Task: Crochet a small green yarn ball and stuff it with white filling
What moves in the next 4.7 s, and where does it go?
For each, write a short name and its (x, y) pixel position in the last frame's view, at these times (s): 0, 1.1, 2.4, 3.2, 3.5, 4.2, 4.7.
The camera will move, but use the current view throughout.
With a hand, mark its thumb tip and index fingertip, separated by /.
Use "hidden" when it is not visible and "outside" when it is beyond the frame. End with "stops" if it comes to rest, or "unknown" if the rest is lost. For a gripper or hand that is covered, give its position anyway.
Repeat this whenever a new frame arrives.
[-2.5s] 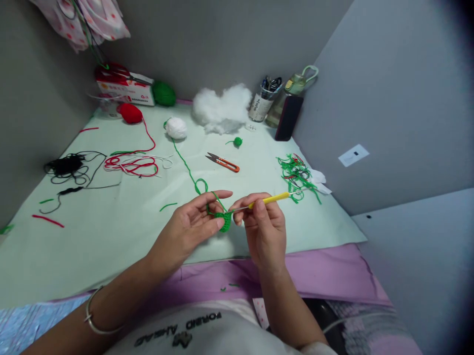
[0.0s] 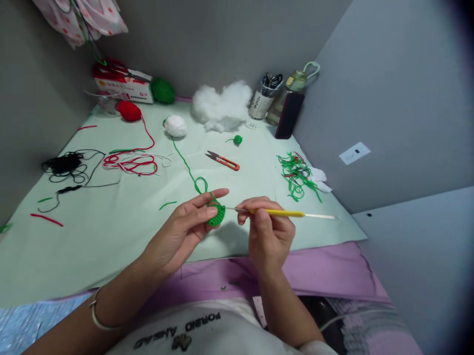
yellow-handled crochet hook: (278, 213) (271, 201) (272, 201) (269, 200) (266, 211) (271, 231) (264, 239)
small green crochet piece with trailing yarn: (217, 216) (223, 219) (220, 223) (216, 222) (228, 224) (216, 216) (217, 214)
left hand: (222, 209)/(228, 193) (227, 215)/(229, 196) (225, 217)/(234, 194) (219, 218)/(235, 200) (231, 220)/(234, 197) (225, 214)/(224, 191) (227, 215)/(221, 187)
right hand: (254, 209)/(241, 208) (254, 200)/(241, 204) (257, 200)/(247, 206) (259, 198)/(249, 206) (244, 207)/(234, 208) (243, 221)/(230, 218) (232, 224)/(223, 215)

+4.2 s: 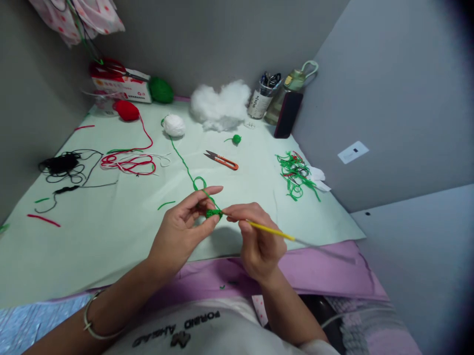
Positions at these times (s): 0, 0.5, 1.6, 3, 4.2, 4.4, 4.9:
yellow-handled crochet hook: (270, 230) (262, 238) (265, 205) (240, 245) (270, 216) (262, 232) (253, 247)
left hand: (223, 213)/(222, 190) (225, 214)/(220, 186) (225, 214)/(227, 192) (224, 208)/(227, 191) (220, 217)/(228, 201) (220, 214)/(227, 197) (220, 215)/(224, 192)
right hand: (241, 220)/(228, 216) (231, 223)/(221, 214) (242, 202)/(232, 204) (228, 219)/(218, 212) (244, 216)/(230, 215) (236, 222)/(223, 222) (229, 225)/(217, 220)

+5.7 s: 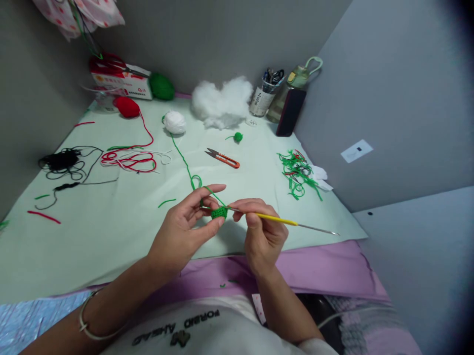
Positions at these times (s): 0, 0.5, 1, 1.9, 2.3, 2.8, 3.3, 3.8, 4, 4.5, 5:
yellow-handled crochet hook: (273, 218) (275, 215) (275, 213) (272, 228) (250, 252) (273, 204) (267, 209) (271, 202) (271, 210) (264, 209) (265, 205)
right hand: (249, 211)/(237, 211) (252, 211)/(241, 210) (253, 208)/(241, 207) (244, 220)/(232, 217) (227, 224)/(216, 216) (256, 203)/(246, 206) (246, 206)/(235, 206) (252, 202)/(241, 204) (243, 209)/(232, 208) (244, 206)/(235, 206) (245, 204)/(237, 206)

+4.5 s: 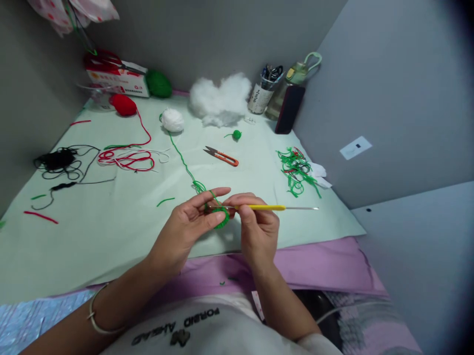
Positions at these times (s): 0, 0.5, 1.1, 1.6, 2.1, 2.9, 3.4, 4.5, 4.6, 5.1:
yellow-handled crochet hook: (263, 207) (263, 203) (273, 199) (270, 228) (268, 225) (268, 208) (266, 206) (275, 200) (276, 205) (246, 260)
small green crochet piece with trailing yarn: (222, 218) (217, 215) (218, 219) (215, 213) (215, 211) (221, 217) (221, 216) (217, 216) (217, 216) (214, 211)
left hand: (228, 210)/(228, 189) (231, 217)/(230, 190) (224, 215)/(227, 191) (223, 211)/(223, 189) (223, 209)/(220, 184) (228, 212)/(226, 185) (232, 218)/(234, 192) (225, 221)/(228, 196) (226, 220)/(229, 197) (226, 213)/(223, 187)
right hand: (243, 204)/(233, 204) (244, 202)/(235, 204) (255, 198)/(244, 205) (239, 218)/(226, 218) (239, 215)/(226, 212) (245, 205)/(233, 206) (244, 204)/(235, 206) (259, 202)/(248, 207) (258, 205)/(245, 209) (225, 225)/(212, 221)

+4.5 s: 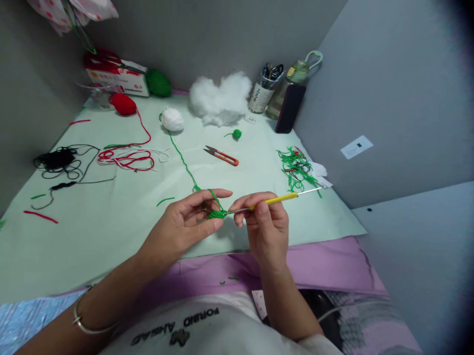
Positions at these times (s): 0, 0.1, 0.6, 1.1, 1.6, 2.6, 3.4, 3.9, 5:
yellow-handled crochet hook: (276, 199) (277, 204) (247, 259) (274, 206) (266, 201) (268, 202) (277, 224) (281, 207) (279, 232)
small green crochet piece with trailing yarn: (218, 215) (217, 215) (214, 211) (220, 213) (222, 217) (229, 222) (216, 218) (220, 219) (215, 214)
left hand: (225, 221)/(228, 195) (227, 219)/(229, 196) (226, 212)/(223, 186) (227, 211)/(228, 185) (229, 216)/(230, 188) (228, 217)/(233, 193) (222, 220)/(229, 194) (227, 216)/(230, 192) (225, 214)/(228, 196)
right hand: (259, 201)/(248, 206) (258, 205)/(245, 208) (225, 224)/(213, 220) (253, 203)/(242, 204) (246, 204)/(238, 203) (249, 200)/(238, 202) (245, 221)/(234, 220) (258, 207)/(247, 208) (245, 225)/(234, 218)

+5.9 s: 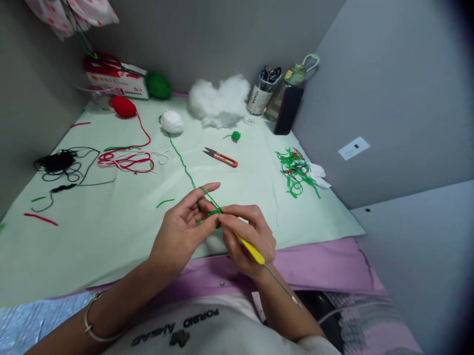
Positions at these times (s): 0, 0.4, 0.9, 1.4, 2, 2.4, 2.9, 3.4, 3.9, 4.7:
yellow-handled crochet hook: (250, 248) (272, 224) (246, 244) (266, 210) (273, 200) (268, 243) (269, 212) (273, 207) (267, 200) (240, 263)
small green crochet piece with trailing yarn: (213, 215) (212, 218) (220, 225) (228, 220) (222, 225) (215, 219) (223, 221) (215, 217) (224, 226) (220, 214)
left hand: (225, 213)/(220, 186) (217, 208)/(220, 188) (227, 210)/(226, 186) (225, 214)/(233, 195) (227, 225)/(234, 198) (226, 220)/(230, 194) (227, 213)/(230, 191) (224, 207)/(229, 191) (227, 225)/(233, 196) (227, 217)/(224, 187)
right hand: (225, 224)/(216, 215) (248, 218)/(238, 212) (226, 219)/(217, 210) (241, 204)/(233, 204) (257, 202)/(246, 208) (237, 232)/(223, 225) (250, 207)/(237, 208) (253, 204)/(242, 205) (252, 199)/(242, 205) (223, 228)/(208, 225)

